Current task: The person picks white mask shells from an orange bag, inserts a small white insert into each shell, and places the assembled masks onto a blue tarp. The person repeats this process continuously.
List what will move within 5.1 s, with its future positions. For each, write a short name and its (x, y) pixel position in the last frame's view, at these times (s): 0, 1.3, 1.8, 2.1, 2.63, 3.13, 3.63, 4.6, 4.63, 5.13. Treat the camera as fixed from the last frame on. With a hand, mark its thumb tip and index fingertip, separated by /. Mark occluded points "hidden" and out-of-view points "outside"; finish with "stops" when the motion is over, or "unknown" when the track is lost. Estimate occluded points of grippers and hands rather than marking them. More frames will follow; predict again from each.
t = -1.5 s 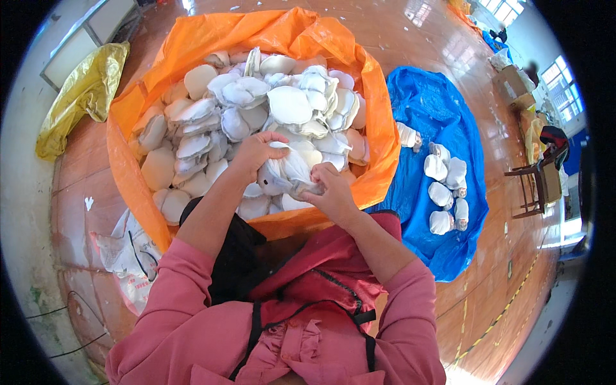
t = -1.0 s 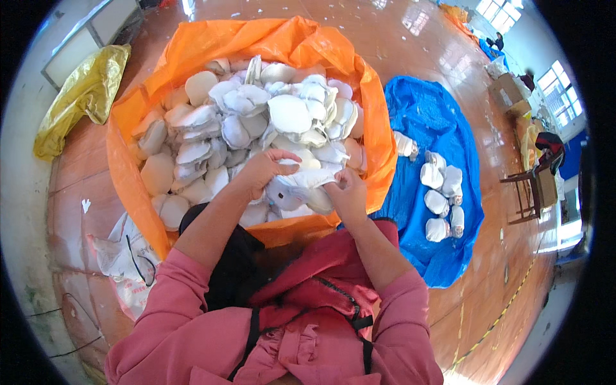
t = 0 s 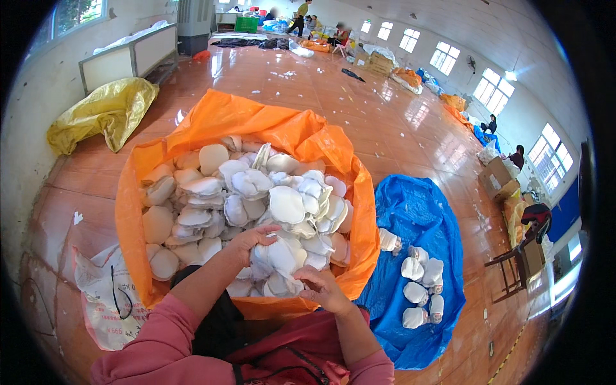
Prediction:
white and grey plush doll shell with a face: (279, 260) (320, 274) (292, 247) (300, 254) (308, 259) (315, 261) (312, 274) (303, 261) (303, 263) (289, 248)
left hand: (276, 239)/(280, 228) (307, 269)/(313, 258) (272, 232)/(275, 222) (286, 251)/(291, 243) (290, 250)/(290, 239) (297, 264)/(299, 242) (298, 274)/(305, 257) (291, 269)/(298, 236) (290, 270)/(299, 236) (271, 248)/(287, 235)
right hand: (298, 295)/(295, 280) (351, 258)/(357, 251) (310, 268)/(318, 251) (309, 267)/(321, 248) (325, 260)/(335, 255) (331, 259)/(342, 242) (320, 271)/(329, 262) (323, 275)/(311, 269) (322, 279)/(310, 273) (304, 283)/(305, 280)

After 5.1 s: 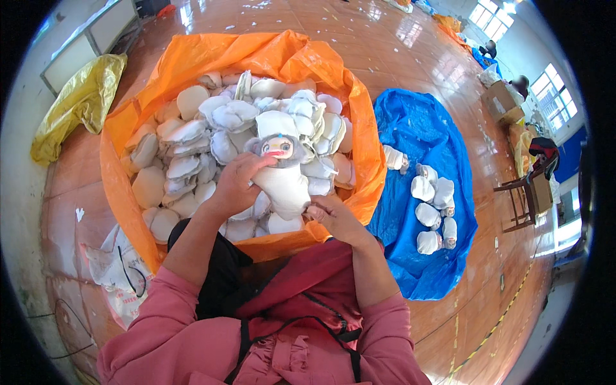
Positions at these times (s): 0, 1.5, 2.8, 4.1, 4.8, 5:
white and grey plush doll shell with a face: (282, 178) (301, 197) (300, 171) (305, 194) (299, 185) (299, 189)
left hand: (261, 181)/(275, 163) (285, 196)/(292, 168) (282, 182)/(276, 159) (303, 216)/(296, 171) (289, 202)/(286, 170) (290, 202)/(294, 175)
right hand: (306, 215)/(307, 211) (322, 184)/(313, 179) (318, 182)/(316, 182) (322, 192)/(310, 188) (314, 187)/(305, 190) (296, 204)/(294, 201)

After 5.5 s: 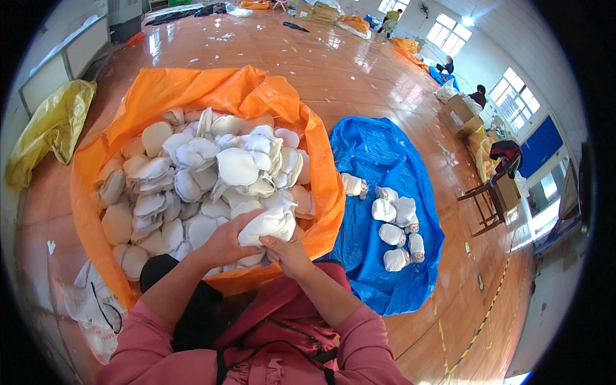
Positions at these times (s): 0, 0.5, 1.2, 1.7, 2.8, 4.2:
white and grey plush doll shell with a face: (266, 229) (263, 226) (261, 220) (261, 222) (256, 243) (258, 219)
left hand: (262, 252)/(261, 211) (263, 243)/(259, 218) (258, 234)/(255, 221) (259, 228)/(253, 208) (256, 222)/(256, 216) (249, 210)/(252, 211)
right hand: (265, 234)/(264, 233) (270, 230)/(262, 240) (277, 225)/(268, 229) (287, 215)/(287, 208) (259, 232)/(265, 221) (266, 222)/(265, 213)

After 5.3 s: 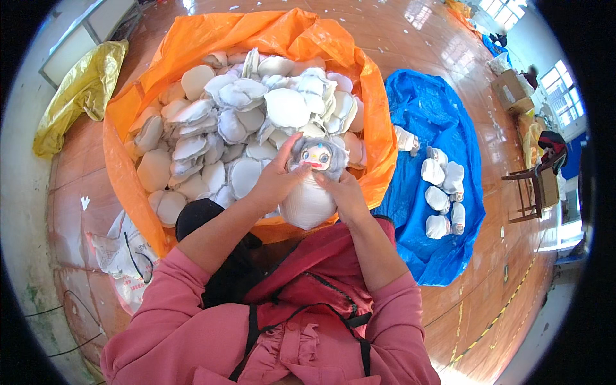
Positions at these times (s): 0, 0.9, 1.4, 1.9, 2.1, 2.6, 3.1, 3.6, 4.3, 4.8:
white and grey plush doll shell with a face: (312, 183) (303, 175) (288, 155) (282, 145) (281, 145) (296, 169) (432, 195) stops
flat white inside-out plush shell: (245, 176) (245, 176) (245, 176) (245, 176) (245, 176) (245, 176) (245, 176) (245, 176) (264, 177) (279, 156)
left hand: (309, 167)/(301, 134) (296, 155)/(305, 160) (271, 144)/(276, 145) (278, 143)/(272, 134) (264, 133)/(266, 129) (279, 141)/(277, 143) (277, 146)/(272, 139) (289, 172)/(272, 157) (255, 164)/(239, 161) (272, 145)/(263, 132)
right hand: (317, 173)/(315, 164) (325, 160)/(317, 165) (315, 169)/(309, 171) (312, 175)/(308, 180) (304, 174)/(300, 178) (323, 163)/(320, 160) (354, 154)/(353, 150) (345, 154)/(344, 148) (339, 155)/(338, 150) (324, 163)/(321, 160)

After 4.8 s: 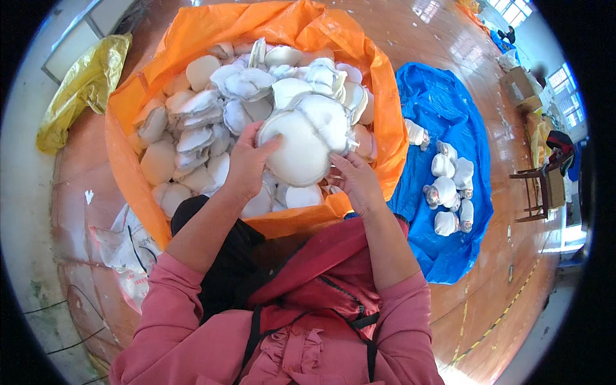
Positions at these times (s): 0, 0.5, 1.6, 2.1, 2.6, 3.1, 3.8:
flat white inside-out plush shell: (304, 141) (316, 117) (333, 108) (326, 117) (341, 135) (350, 113) (328, 120)
left hand: (280, 135)/(271, 122) (307, 163)/(305, 143) (311, 176)/(325, 171) (314, 184)/(325, 175) (314, 183)/(320, 165) (203, 278)/(199, 283) (219, 281)/(216, 285)
right hand: (335, 155)/(331, 152) (350, 141)/(352, 133) (351, 146)/(347, 130) (344, 152)/(345, 133) (352, 159)/(360, 138) (374, 159)/(379, 146) (353, 147)/(361, 140)

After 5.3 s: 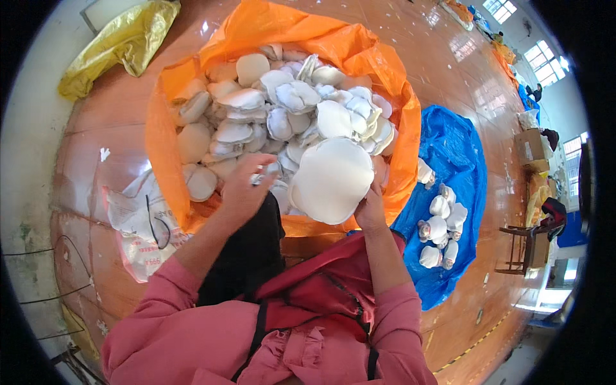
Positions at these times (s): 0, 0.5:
flat white inside-out plush shell: (332, 179) (352, 201)
small metal thread snips: (262, 174) (316, 182)
left hand: (269, 175)/(270, 161) (327, 191)/(323, 167)
right hand: (356, 181)/(353, 163) (370, 216)/(380, 181)

